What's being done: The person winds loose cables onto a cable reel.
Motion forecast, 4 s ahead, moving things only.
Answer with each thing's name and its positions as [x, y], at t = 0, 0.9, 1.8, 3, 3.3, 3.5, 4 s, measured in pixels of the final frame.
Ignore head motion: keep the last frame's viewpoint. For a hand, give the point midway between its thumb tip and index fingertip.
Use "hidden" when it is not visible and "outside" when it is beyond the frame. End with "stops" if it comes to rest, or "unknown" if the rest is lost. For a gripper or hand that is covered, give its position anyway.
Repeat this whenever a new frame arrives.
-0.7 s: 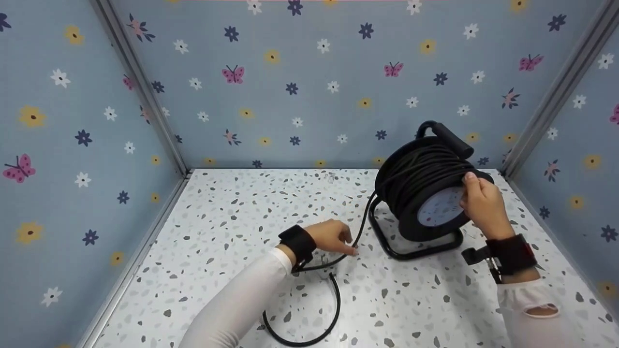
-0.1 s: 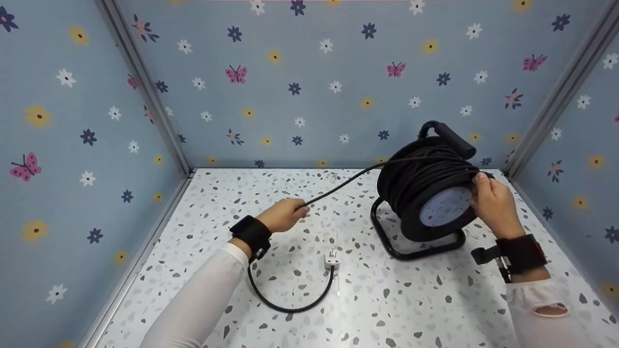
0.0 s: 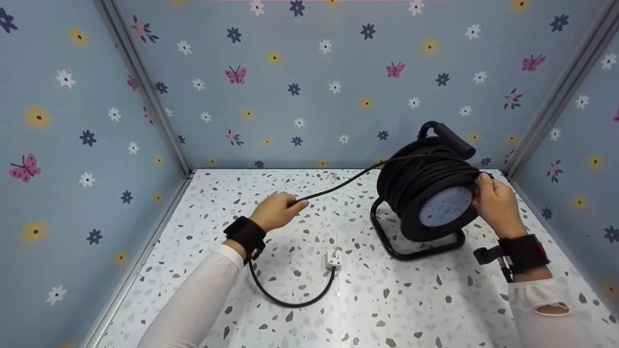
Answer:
black cable with white plug: [288, 205] [313, 212] [319, 201] [285, 183] [290, 192] [300, 197] [324, 202]
left hand: [293, 205] [325, 203] [336, 195] [256, 189] [256, 189] [266, 194] [295, 201]
right hand: [473, 181] [478, 205] [461, 221] [453, 224] [444, 230] [436, 232] [414, 234]

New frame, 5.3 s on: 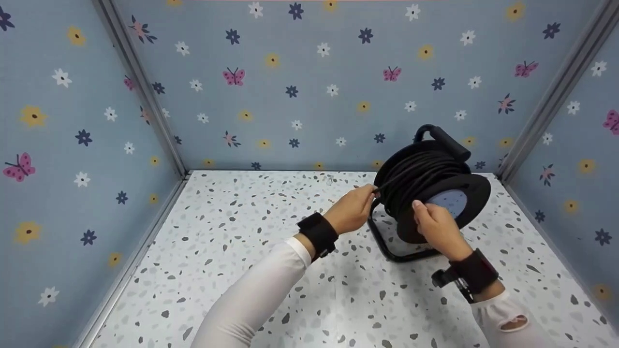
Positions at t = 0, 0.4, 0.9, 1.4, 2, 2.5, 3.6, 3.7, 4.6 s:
black cable with white plug: [377, 189] [378, 188] [363, 183] [374, 172] [374, 171] [378, 176] [391, 179] [395, 174] [428, 151]
left hand: [369, 192] [370, 189] [337, 198] [316, 215] [365, 168] [372, 173] [390, 171] [391, 168] [328, 231]
right hand: [408, 208] [415, 201] [445, 184] [468, 183] [463, 183] [461, 182] [473, 206] [470, 208] [448, 229]

